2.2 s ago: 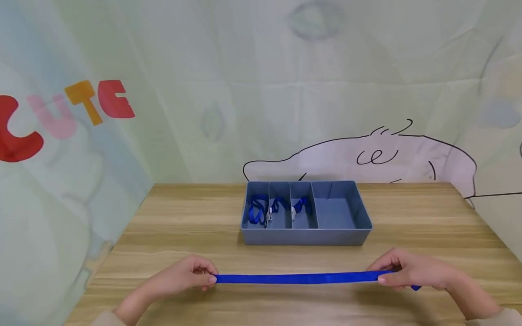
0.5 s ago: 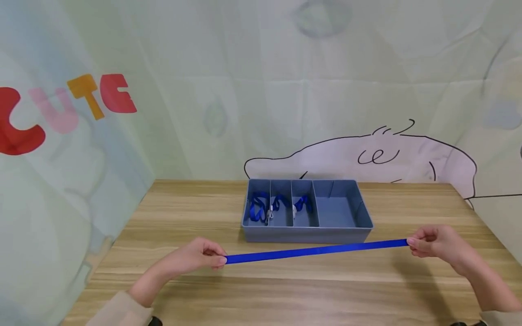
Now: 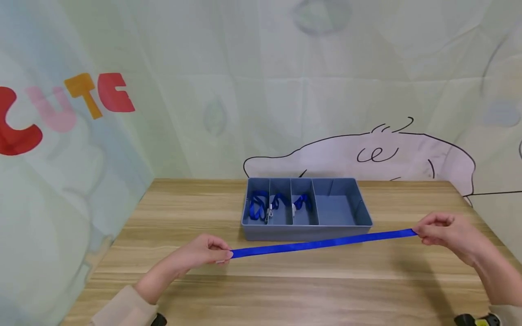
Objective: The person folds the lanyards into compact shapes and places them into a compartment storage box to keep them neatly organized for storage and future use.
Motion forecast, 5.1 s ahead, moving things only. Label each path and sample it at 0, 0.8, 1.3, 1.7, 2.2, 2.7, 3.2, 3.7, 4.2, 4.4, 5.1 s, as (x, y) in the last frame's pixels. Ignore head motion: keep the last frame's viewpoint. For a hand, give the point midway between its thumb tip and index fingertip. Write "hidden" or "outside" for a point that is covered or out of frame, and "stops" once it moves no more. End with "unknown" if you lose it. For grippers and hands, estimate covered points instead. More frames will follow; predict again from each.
blue lanyard with white clip: (321, 244) (324, 244) (315, 249) (317, 257) (313, 240) (321, 251) (318, 247) (317, 229) (327, 232) (320, 227) (311, 228)
left hand: (224, 253) (262, 229) (291, 226) (303, 228) (302, 221) (299, 225) (294, 236) (269, 230) (266, 240) (260, 236) (258, 235)
right hand: (405, 229) (379, 198) (340, 204) (316, 217) (304, 218) (299, 225) (307, 237) (344, 235) (379, 222) (362, 220) (344, 220)

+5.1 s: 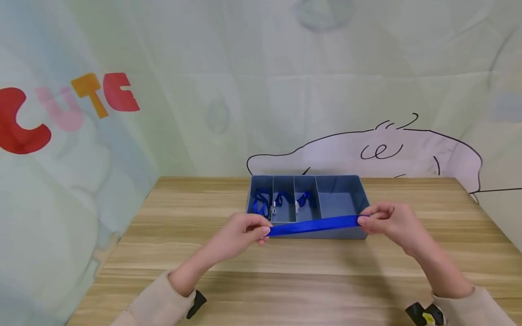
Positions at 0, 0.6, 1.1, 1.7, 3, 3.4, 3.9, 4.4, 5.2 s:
left hand: (261, 232) (265, 246) (276, 239) (295, 233) (288, 231) (287, 228) (286, 233) stops
right hand: (348, 217) (344, 221) (339, 216) (315, 222) (305, 236) (305, 226) (316, 213) (309, 223) (306, 235)

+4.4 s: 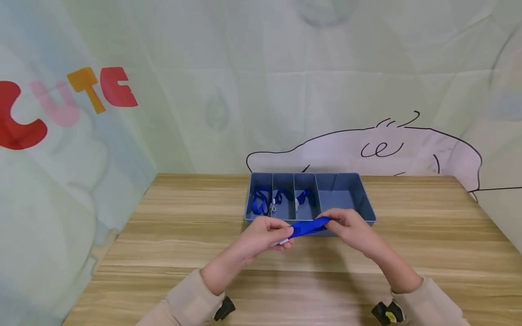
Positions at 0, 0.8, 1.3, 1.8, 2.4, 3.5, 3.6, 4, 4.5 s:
right hand: (310, 221) (306, 233) (315, 226) (315, 239) (310, 227) (315, 212) (315, 216) (319, 225) (314, 222)

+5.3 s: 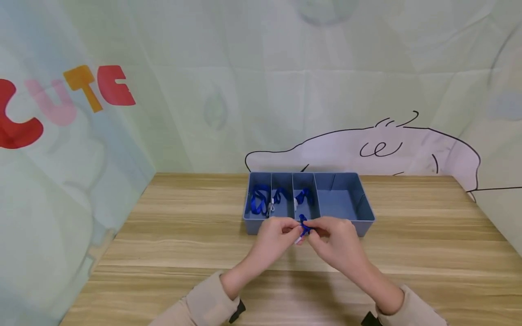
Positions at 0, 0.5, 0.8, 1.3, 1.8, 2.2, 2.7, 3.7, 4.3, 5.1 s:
blue lanyard with white clip: (304, 228) (304, 230) (304, 234) (308, 231) (306, 237) (306, 240) (310, 242) (286, 235) (302, 211) (340, 190)
left hand: (292, 230) (291, 233) (293, 234) (300, 241) (292, 240) (292, 242) (296, 245) (273, 241) (289, 219) (327, 193)
right hand: (298, 226) (295, 229) (295, 232) (295, 227) (301, 234) (301, 237) (306, 236) (353, 197) stops

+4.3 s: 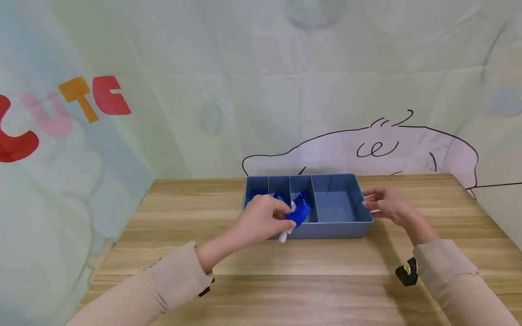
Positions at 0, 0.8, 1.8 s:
blue lanyard with white clip: (298, 215) (336, 192) (340, 207)
left hand: (285, 223) (324, 195) (324, 208)

